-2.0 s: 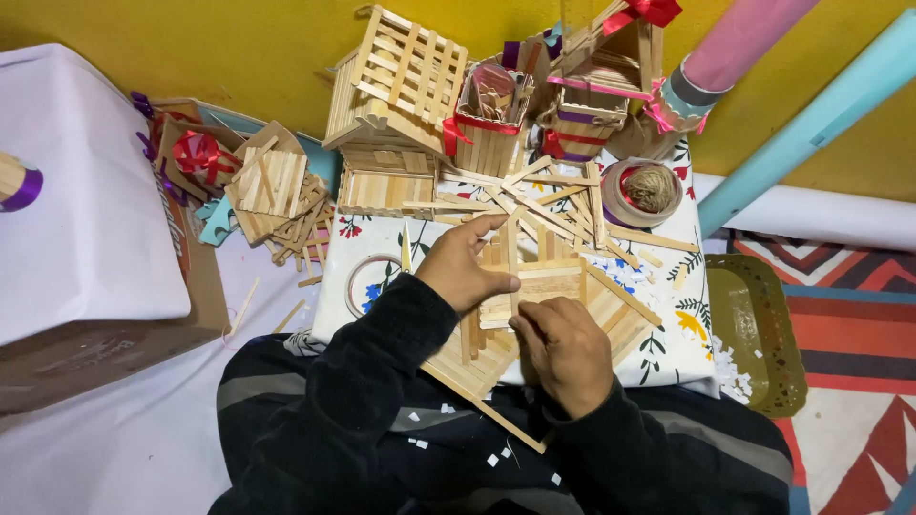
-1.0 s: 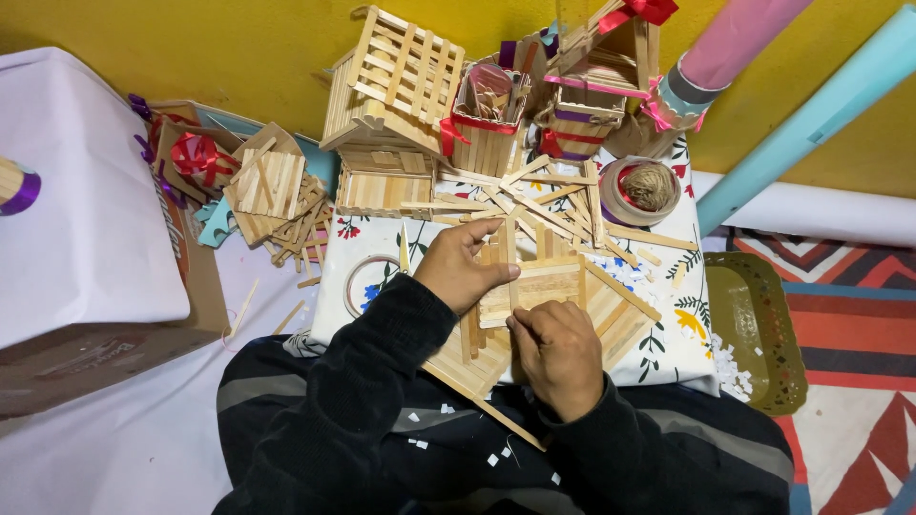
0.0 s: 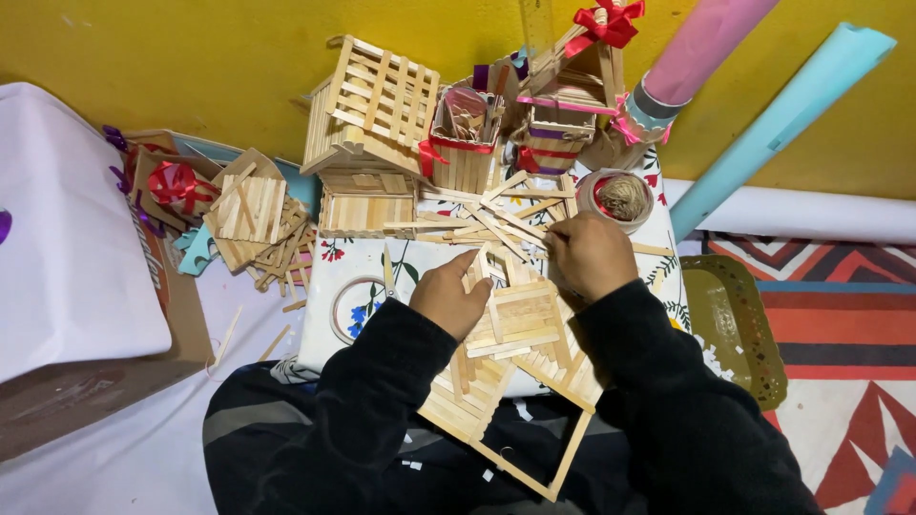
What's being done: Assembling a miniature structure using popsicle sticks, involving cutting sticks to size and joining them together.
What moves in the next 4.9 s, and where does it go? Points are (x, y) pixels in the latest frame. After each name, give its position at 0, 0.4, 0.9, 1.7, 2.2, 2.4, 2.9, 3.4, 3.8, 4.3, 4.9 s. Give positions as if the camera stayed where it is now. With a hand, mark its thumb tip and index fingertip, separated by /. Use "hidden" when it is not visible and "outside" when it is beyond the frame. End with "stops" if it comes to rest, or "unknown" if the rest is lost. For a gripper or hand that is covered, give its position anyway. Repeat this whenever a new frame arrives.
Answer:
flat house-shaped popsicle stick panel: (515, 360) (499, 363) (496, 370) (487, 368) stops
bunch of popsicle sticks: hidden hidden hidden (511, 212) (501, 259) (493, 267) (496, 270) (494, 280) (493, 256) (483, 258) hidden
left hand: (483, 283)/(473, 255) (483, 284)/(473, 259) (482, 286)/(474, 261) (484, 287)/(475, 260) (482, 253)/(473, 239) (478, 254)/(477, 253) (479, 259)/(477, 247) (477, 256)/(470, 244) (457, 245)/(451, 240) (462, 247)/(451, 243) (488, 275)/(469, 233)
right hand: (554, 237)/(552, 233) (543, 233)/(539, 227) (554, 233)/(542, 231) (523, 196)/(521, 189) (517, 269)/(507, 262) (500, 279)/(495, 280) (506, 259)/(505, 272) (501, 270)/(498, 266) (546, 223)/(548, 207) (496, 264)/(502, 250) (527, 216)/(544, 210)

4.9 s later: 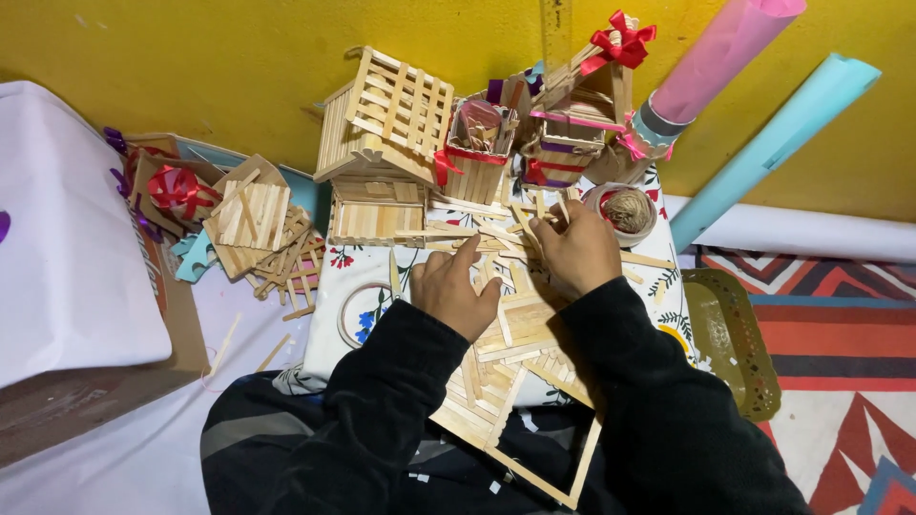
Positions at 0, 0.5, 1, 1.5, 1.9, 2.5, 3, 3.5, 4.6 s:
popsicle stick: (564, 212) (518, 273) (511, 292) (506, 297) (504, 301) (509, 310) stops
left hand: (496, 283)/(478, 241) (501, 288)/(488, 234) (502, 283)/(497, 248) (500, 286)/(494, 251) stops
right hand: (535, 225)/(550, 221) (530, 288)/(525, 276) (518, 295)/(514, 285) (512, 299)/(512, 280) (511, 300)/(511, 291) (500, 265)/(496, 253) (503, 265)/(500, 256) (505, 269)/(503, 255) (513, 264)/(507, 255)

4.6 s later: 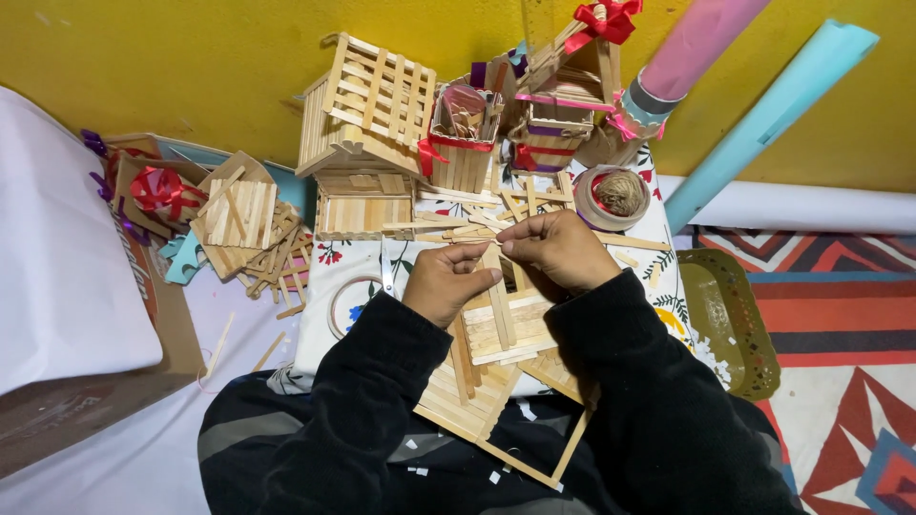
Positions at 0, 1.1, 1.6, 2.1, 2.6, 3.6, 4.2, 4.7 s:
right hand: (505, 250)/(499, 242) (505, 328)/(509, 316) (501, 323)/(504, 312) (496, 324)/(500, 312) (495, 318)/(506, 295) (507, 295)/(515, 279) (575, 254)/(579, 250) (522, 267)/(510, 236)

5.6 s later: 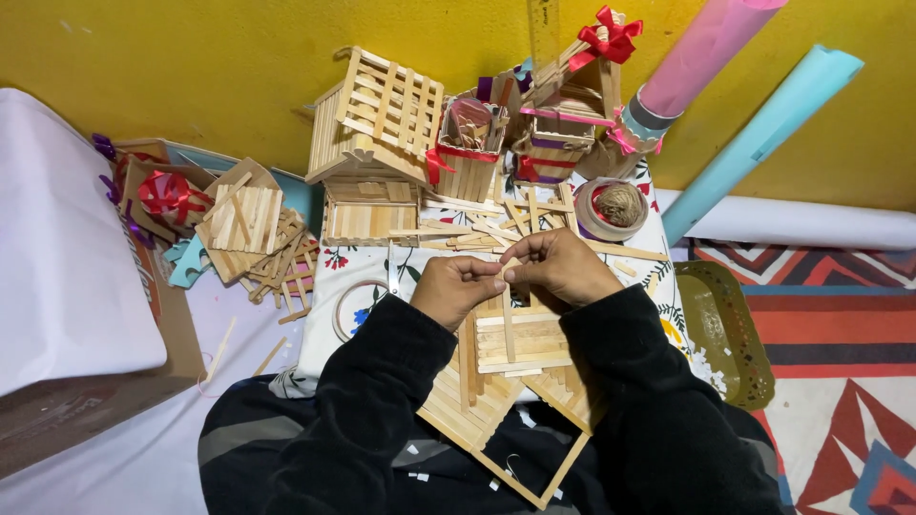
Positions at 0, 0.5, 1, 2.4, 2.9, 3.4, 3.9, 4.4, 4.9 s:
flat house-shaped popsicle stick panel: (521, 369) (521, 367) (513, 369) (492, 370) stops
left hand: (504, 288)/(500, 266) (505, 291)/(500, 266) (494, 284)/(489, 262) (484, 282)/(485, 263) (484, 283)/(485, 263) (484, 283)/(484, 263) (484, 280)/(486, 265) (481, 260)/(488, 266) (478, 270)/(487, 267)
right hand: (505, 285)/(503, 264) (506, 287)/(502, 268) (519, 315)/(524, 311) (496, 358)/(502, 362) (492, 361)/(507, 354) (496, 358)/(501, 354) (497, 357)/(501, 355) (497, 362)/(505, 359) (498, 369)/(503, 361)

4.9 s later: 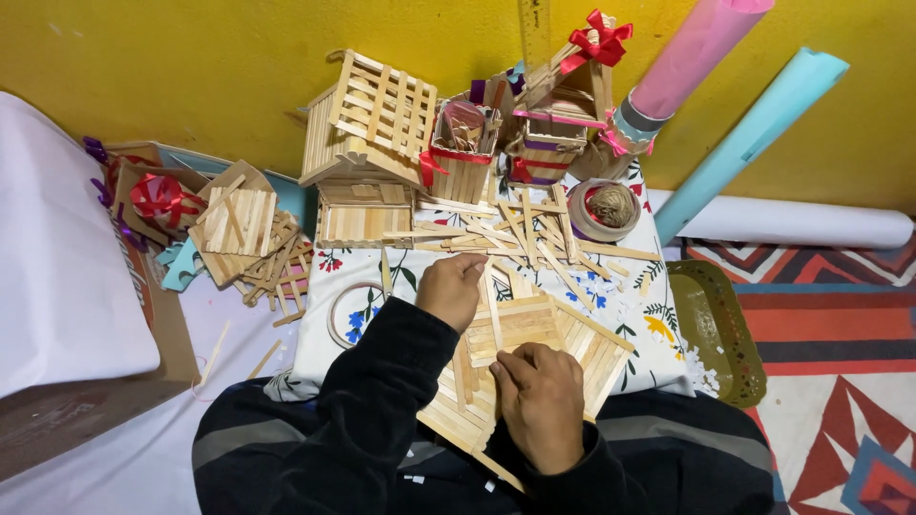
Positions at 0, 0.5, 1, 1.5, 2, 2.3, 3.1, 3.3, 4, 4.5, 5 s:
black-handled scissors: (386, 278) (386, 278) (386, 278) (386, 278) (386, 278) (386, 278) (386, 278) (364, 325) (370, 314) (456, 373) (539, 364)
popsicle stick: hidden hidden hidden hidden hidden (574, 310) (581, 266) (550, 305) (535, 310) stops
left hand: (475, 268)/(484, 265) (486, 315)/(481, 279) (486, 324)/(477, 271) (493, 341)/(478, 275) (494, 342)/(479, 269) (496, 336)/(485, 272) (366, 353)/(368, 340) (383, 348)/(358, 328) (406, 339)/(391, 322) (497, 405)/(484, 397) (399, 357)/(389, 315)
right hand: (496, 367)/(500, 359) (496, 375)/(500, 352) (495, 376)/(500, 352) (493, 378)/(499, 352) (495, 383)/(504, 352) (590, 327)/(589, 315) (599, 308)/(596, 281) (576, 346)/(569, 330) (551, 368)/(544, 360) (500, 415)/(499, 363) (536, 395)/(539, 360)

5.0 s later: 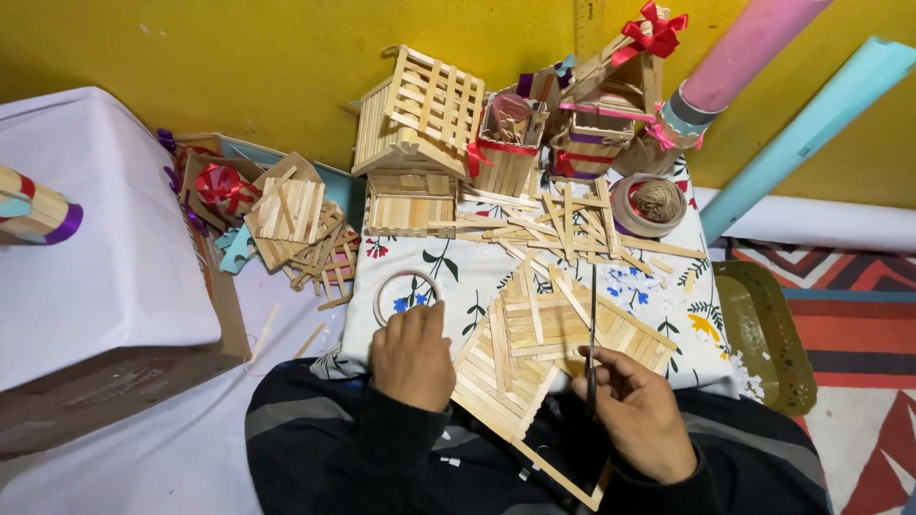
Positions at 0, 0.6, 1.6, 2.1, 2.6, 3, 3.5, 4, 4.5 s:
black-handled scissors: (593, 353) (614, 316) (651, 262) (657, 260) (595, 344) (595, 346) (597, 349) (592, 347) (587, 345)
roll of tape: (406, 298) (489, 294) (512, 313) (493, 315) stops
left hand: (444, 344)/(437, 303) (504, 324)/(503, 298) (552, 344)/(547, 316) (530, 330)/(523, 309) (521, 340)/(518, 314) (522, 345)/(518, 320) (523, 348)/(521, 325) (514, 336)/(506, 313) (518, 340)/(512, 318)
right hand: (579, 389)/(582, 355) (580, 386)/(589, 341) (589, 333)/(598, 293) (597, 325)/(611, 288) (563, 432)/(547, 383) (560, 432)/(547, 390) (556, 426)/(548, 390) (550, 432)/(555, 382) (548, 432)/(552, 384)

